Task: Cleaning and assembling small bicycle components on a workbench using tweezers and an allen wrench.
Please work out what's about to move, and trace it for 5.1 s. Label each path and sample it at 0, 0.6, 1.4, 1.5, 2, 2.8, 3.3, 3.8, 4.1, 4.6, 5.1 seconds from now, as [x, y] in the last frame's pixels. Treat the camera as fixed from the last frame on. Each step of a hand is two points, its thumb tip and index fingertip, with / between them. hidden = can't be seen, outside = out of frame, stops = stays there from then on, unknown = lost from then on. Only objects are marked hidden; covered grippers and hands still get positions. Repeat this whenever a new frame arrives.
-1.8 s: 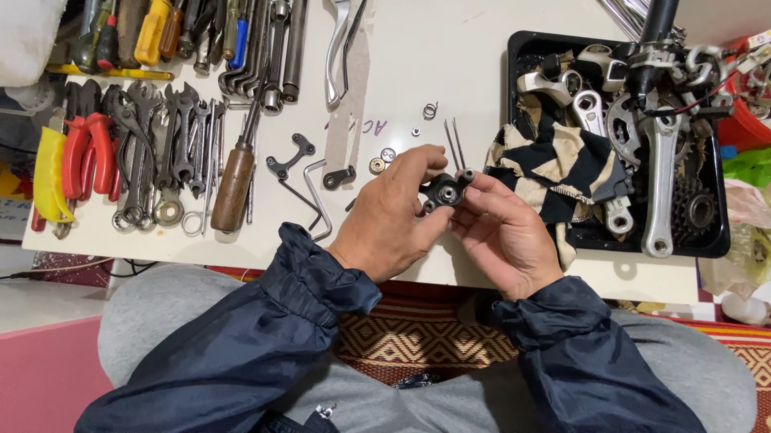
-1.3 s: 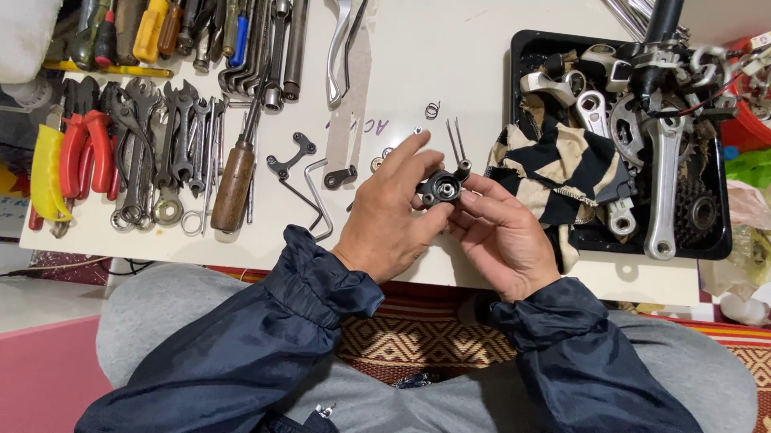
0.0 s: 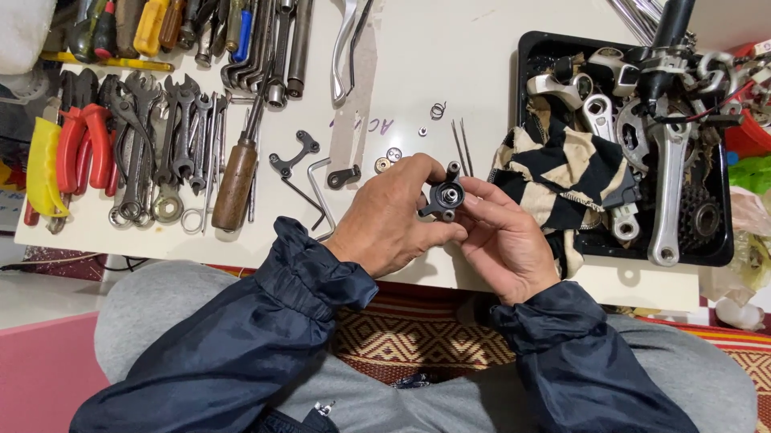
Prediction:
black brake caliper body: [447, 196] [448, 193] [442, 189] [440, 189] [435, 180] [404, 189] [403, 195] [411, 205] [417, 207] [449, 191] [468, 178]
left hand: [460, 234]/[440, 178] [460, 230]/[445, 173] [450, 204]/[435, 179] [447, 204]/[431, 177] [435, 187]/[414, 170] [392, 184]/[404, 168] [377, 184]/[394, 172] [392, 194]/[405, 182] [399, 197]/[410, 187] [390, 203]/[395, 192] [346, 183]/[351, 169]
right hand: [466, 200]/[461, 181] [467, 197]/[463, 177] [466, 194]/[472, 170] [463, 197]/[472, 172] [449, 187]/[464, 159] [402, 204]/[403, 181] [413, 231]/[438, 178] [398, 234]/[414, 184] [412, 234]/[425, 190] [440, 215]/[455, 175] [466, 198]/[476, 160]

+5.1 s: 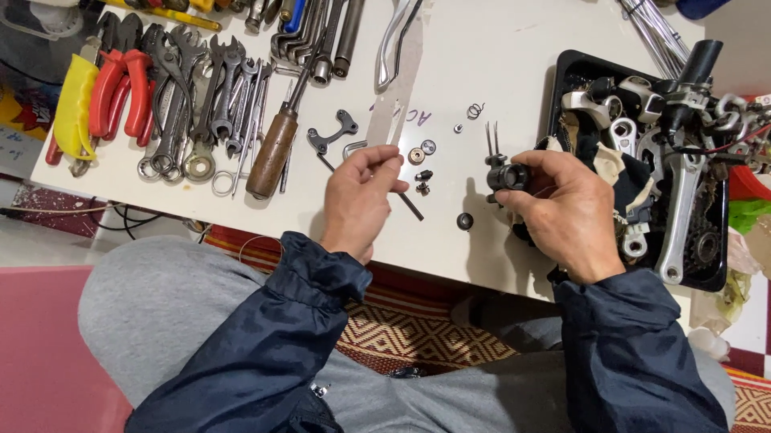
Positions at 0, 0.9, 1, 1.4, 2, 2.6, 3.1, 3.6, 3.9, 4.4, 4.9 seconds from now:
black brake caliper body: [507, 177] [427, 188] [422, 194] [405, 210] [403, 217] [403, 214] stops
left hand: [393, 164]/[396, 152] [345, 169]/[347, 156] [356, 175]/[364, 159] [396, 234]/[408, 182] [389, 239]/[410, 195] [413, 234]/[411, 190] [415, 235]/[410, 193] [415, 234]/[410, 194] [415, 233]/[409, 194] [413, 227]/[407, 190] [413, 225]/[408, 187]
right hand: [503, 195]/[518, 160] [431, 208]/[424, 172] [428, 212]/[416, 177] [411, 227]/[395, 199] [412, 232]/[398, 202] [431, 237]/[412, 193] [472, 189]/[465, 172] [471, 229]/[467, 205] [463, 225]/[460, 207] [445, 166]/[445, 150] [419, 164]/[417, 143]

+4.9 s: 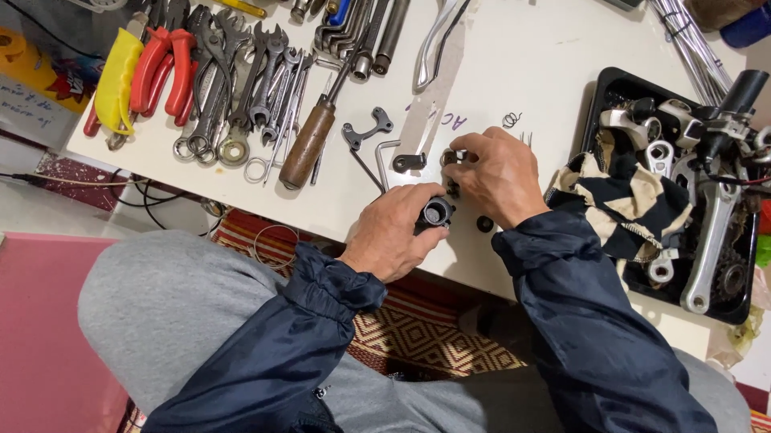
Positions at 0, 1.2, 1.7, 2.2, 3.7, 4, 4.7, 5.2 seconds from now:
black brake caliper body: [435, 213] [434, 215] [434, 215] [435, 215] [436, 213] [450, 212] [483, 219] [484, 221]
round metal cap with hex hole: [449, 158] hidden [504, 144] [469, 150] [474, 148] [491, 169] [504, 192] [505, 194]
small silver disc: [464, 152] [464, 152] [464, 152] [463, 151] [471, 148] [487, 169] hidden hidden
left hand: [445, 228]/[444, 190] [447, 231]/[442, 195] [448, 231]/[442, 195] [447, 228]/[443, 196] [446, 226]/[444, 193] [456, 226]/[462, 167] [486, 237]/[497, 182] [484, 236]/[499, 183]
right hand: [453, 168]/[453, 147] [448, 156]/[453, 148] [514, 147]/[502, 145] [467, 152]/[480, 143] [473, 157]/[483, 144] [497, 181]/[497, 165] [501, 202]/[503, 185] [498, 207]/[504, 185]

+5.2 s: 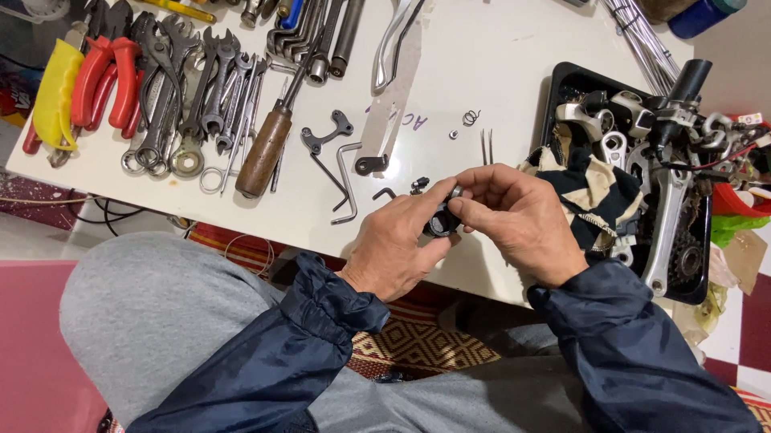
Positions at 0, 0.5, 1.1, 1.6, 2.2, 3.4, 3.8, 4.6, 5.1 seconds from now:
black brake caliper body: [441, 220] [442, 219] [442, 219] [439, 215] [436, 217] [435, 219] [437, 218] [439, 215] [412, 182]
round metal cap with hex hole: [455, 192] [462, 189] [461, 193] [461, 204] [449, 215] hidden [448, 217] [445, 214] [421, 178]
left hand: [443, 235]/[452, 182] [450, 232]/[450, 185] [450, 236]/[449, 188] [440, 225]/[445, 192] [437, 228]/[445, 198] [440, 229]/[445, 201] [444, 228]/[448, 200] [452, 225]/[446, 195] [440, 199]/[420, 161]
right hand: [452, 206]/[458, 183] [456, 203]/[460, 172] [454, 205]/[460, 177] [453, 216]/[459, 193] [445, 222]/[444, 204] [447, 224]/[437, 210] [456, 224]/[446, 210] [462, 220]/[446, 198] [513, 176]/[507, 169]

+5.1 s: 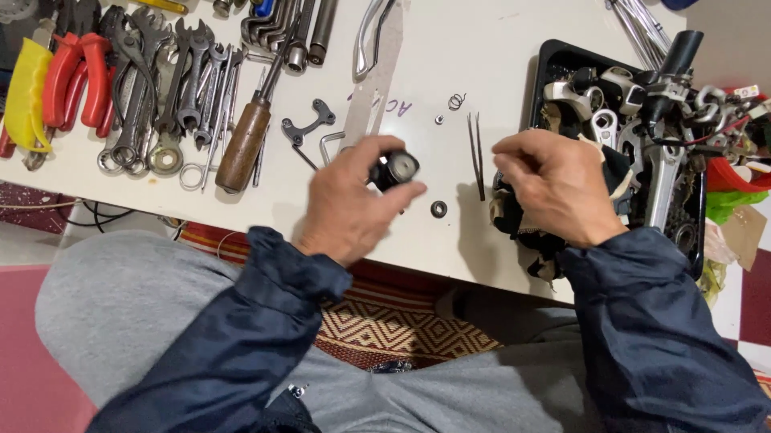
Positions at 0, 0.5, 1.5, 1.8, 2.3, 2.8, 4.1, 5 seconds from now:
black brake caliper body: [394, 171] [318, 100] [383, 142] [403, 153] [416, 164] [415, 151] [420, 160] [420, 155]
round metal cap with hex hole: [402, 166] [328, 92] [395, 140] [413, 152] [426, 164] [427, 149] stops
black allen wrench: hidden [376, 188] [459, 142] [454, 135] [453, 144] [454, 148] [448, 157] [444, 151]
left hand: [422, 187]/[401, 149] [357, 119]/[328, 73] [411, 169]/[397, 119] [424, 180]/[419, 130] [433, 195]/[436, 149] [436, 175]/[432, 128] [430, 180]/[429, 139] [429, 172]/[430, 133]
right hand: [498, 160]/[493, 154] [390, 199]/[400, 196] [481, 170]/[472, 142] [472, 161]/[461, 138] [479, 155]/[464, 147] [459, 176]/[450, 135] [452, 181]/[443, 151] [451, 179]/[452, 165]

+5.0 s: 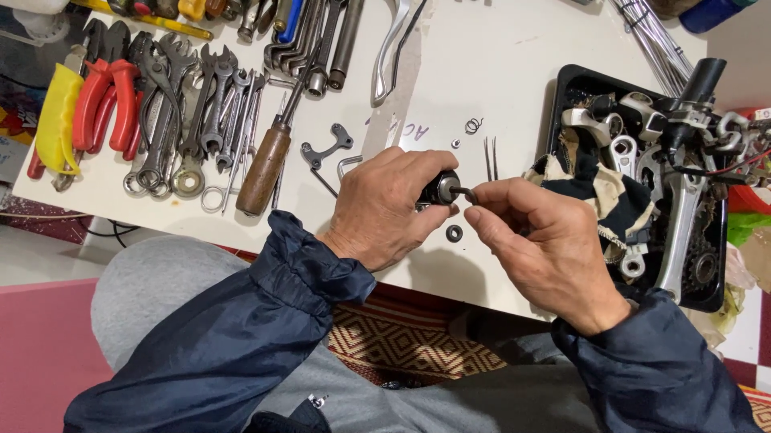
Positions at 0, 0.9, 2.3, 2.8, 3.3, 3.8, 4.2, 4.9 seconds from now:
round metal cap with hex hole: [448, 188] [452, 198] [460, 200] [462, 196] [465, 193] [464, 189] [463, 182] [467, 183]
black allen wrench: [467, 194] [471, 193] [499, 180] [501, 182] [509, 180] [506, 175] [506, 170] [509, 163]
left hand: [447, 204]/[450, 167] [456, 212]/[460, 181] [466, 223]/[470, 181] [466, 219]/[462, 173] [470, 219]/[465, 170] [471, 216]/[465, 168] [473, 208]/[463, 165] [473, 209]/[468, 164]
right hand: [471, 215]/[471, 200] [484, 198]/[482, 181] [501, 196]/[499, 166] [495, 194]/[497, 176] [491, 190]/[497, 176] [489, 186]/[485, 171] [489, 180]/[489, 171] [487, 176]/[490, 165]

